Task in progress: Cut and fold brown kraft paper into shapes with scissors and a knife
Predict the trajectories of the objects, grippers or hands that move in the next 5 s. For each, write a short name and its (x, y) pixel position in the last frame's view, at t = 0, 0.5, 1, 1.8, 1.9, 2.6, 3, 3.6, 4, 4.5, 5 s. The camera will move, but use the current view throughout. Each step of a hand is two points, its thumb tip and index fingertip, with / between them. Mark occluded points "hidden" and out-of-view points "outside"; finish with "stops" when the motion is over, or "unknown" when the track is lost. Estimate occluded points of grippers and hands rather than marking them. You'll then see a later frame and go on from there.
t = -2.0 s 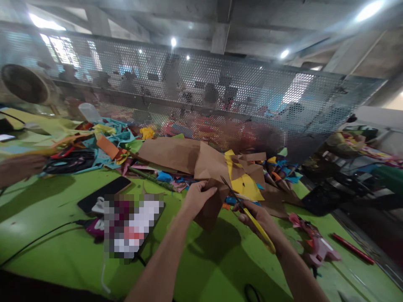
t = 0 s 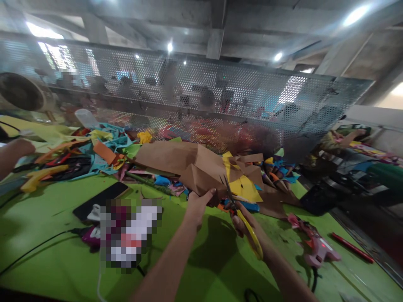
small brown kraft paper piece: (201, 183) (202, 183) (201, 181) (229, 201) (230, 201) (232, 204) (232, 204) (234, 205) (238, 209) (235, 203) (231, 202)
yellow-handled scissors: (237, 210) (237, 209) (237, 209) (254, 204) (256, 204) (253, 204) (251, 203) (247, 207) (247, 201) (250, 206) (261, 202)
left hand: (217, 189)/(214, 189) (218, 190)/(215, 191) (216, 189)/(214, 192) (238, 213)/(236, 209) (237, 212)/(236, 210) (237, 210)/(235, 205) (234, 206)/(235, 202) (249, 224)/(231, 188) (257, 233)/(227, 185) (250, 227)/(227, 185) (223, 200)/(225, 196)

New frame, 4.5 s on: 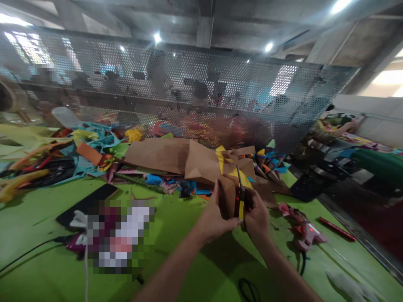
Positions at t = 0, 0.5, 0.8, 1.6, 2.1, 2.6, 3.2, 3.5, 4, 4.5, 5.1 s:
small brown kraft paper piece: (227, 197) (224, 196) (226, 197) (226, 196) (226, 197) (203, 171) (219, 189) (224, 193) (229, 200) (228, 201) (226, 212)
yellow-handled scissors: (242, 199) (252, 195) (258, 193) (258, 191) (258, 192) (247, 219) (243, 233) stops
left hand: (242, 220)/(220, 179) (215, 194)/(217, 191) (218, 193)/(219, 191) (215, 192)/(217, 190) (218, 194)/(219, 192) (191, 176)/(190, 169) (209, 186)/(211, 184) (212, 188)/(211, 183) (205, 192)/(211, 195) (216, 196)/(214, 185) (221, 202)/(220, 207)
right hand: (239, 206)/(239, 189) (236, 199)/(245, 187) (243, 195)/(249, 185) (242, 195)/(249, 185) (242, 196)/(249, 185) (249, 225)/(240, 214) (231, 190)/(229, 186) (237, 193)/(235, 184) (245, 194)/(243, 192) (240, 188)/(236, 182) (231, 196)/(233, 189)

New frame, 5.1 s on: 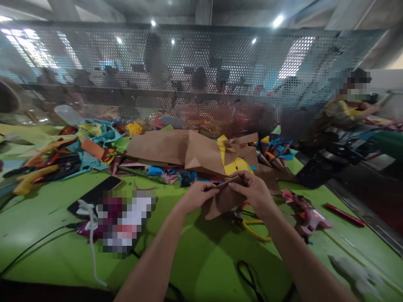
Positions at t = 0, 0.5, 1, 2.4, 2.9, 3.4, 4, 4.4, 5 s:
small brown kraft paper piece: (225, 200) (224, 190) (225, 202) (225, 189) (227, 194) (225, 195) (224, 212) (229, 203) (224, 191)
left hand: (220, 190)/(220, 195) (219, 186)/(215, 192) (225, 192)/(224, 196) (218, 183)/(216, 187) (222, 182)/(218, 190) (219, 184)/(218, 189) (223, 193)/(226, 199) (225, 189)/(221, 197) (222, 184)/(219, 187)
right hand: (230, 183)/(232, 177) (237, 174)/(237, 184) (227, 185)/(229, 184) (233, 178)/(231, 175) (227, 183)/(225, 184) (228, 183)/(228, 177) (224, 189)/(227, 190) (238, 174)/(242, 181) (233, 180)/(236, 181)

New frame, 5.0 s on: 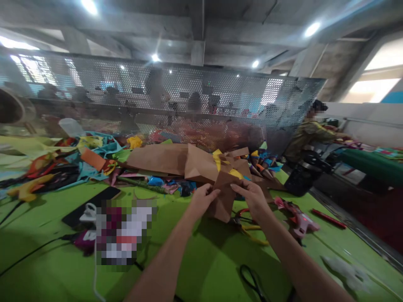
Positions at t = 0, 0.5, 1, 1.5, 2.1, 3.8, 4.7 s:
small brown kraft paper piece: (223, 196) (232, 185) (227, 182) (221, 185) (224, 185) (221, 177) (210, 175)
left hand: (221, 190)/(219, 193) (225, 201)/(221, 198) (224, 199)/(218, 199) (215, 186)/(211, 191) (231, 200)/(222, 177) (205, 181)/(207, 178) (204, 179)/(203, 177)
right hand: (231, 184)/(234, 187) (239, 178)/(241, 180) (231, 184)/(234, 190) (226, 186)/(228, 190) (226, 186)/(225, 184) (234, 184)/(235, 180) (259, 232)/(238, 215)

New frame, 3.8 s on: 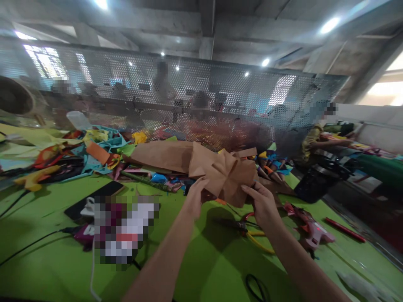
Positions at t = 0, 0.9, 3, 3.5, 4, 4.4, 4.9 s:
small brown kraft paper piece: (228, 178) (216, 175) hidden (228, 203) (220, 226) stops
yellow-handled scissors: (246, 229) (244, 227) (190, 193) stops
blue utility knife: hidden (237, 201) (237, 201) (237, 201) (240, 205) (270, 227) (282, 258)
left hand: (210, 181)/(212, 178) (210, 179)/(208, 177) (222, 207)/(233, 177) (214, 214)/(222, 199) (214, 239)/(221, 225) (217, 242)/(223, 223) (218, 245)/(226, 227)
right hand: (242, 186)/(243, 182) (267, 239)/(244, 220) unknown

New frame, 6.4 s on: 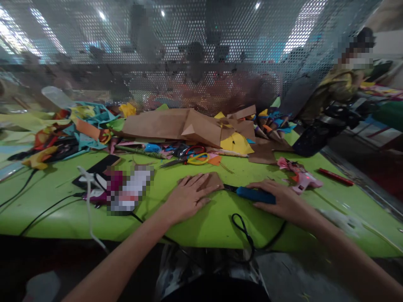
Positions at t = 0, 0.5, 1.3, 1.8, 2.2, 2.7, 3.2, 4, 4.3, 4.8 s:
blue utility knife: (254, 195) (254, 191) (254, 191) (250, 192) (247, 196) (242, 199) (234, 202) (228, 205) (225, 206) (221, 208)
right hand: (255, 202)/(247, 187) (253, 198)/(245, 185) (254, 200)/(244, 187) (251, 202)/(242, 189) (248, 204)/(239, 192) (244, 205)/(235, 193) (238, 207)/(230, 195) (234, 210)/(227, 196) (231, 211)/(224, 197) (230, 211)/(222, 198)

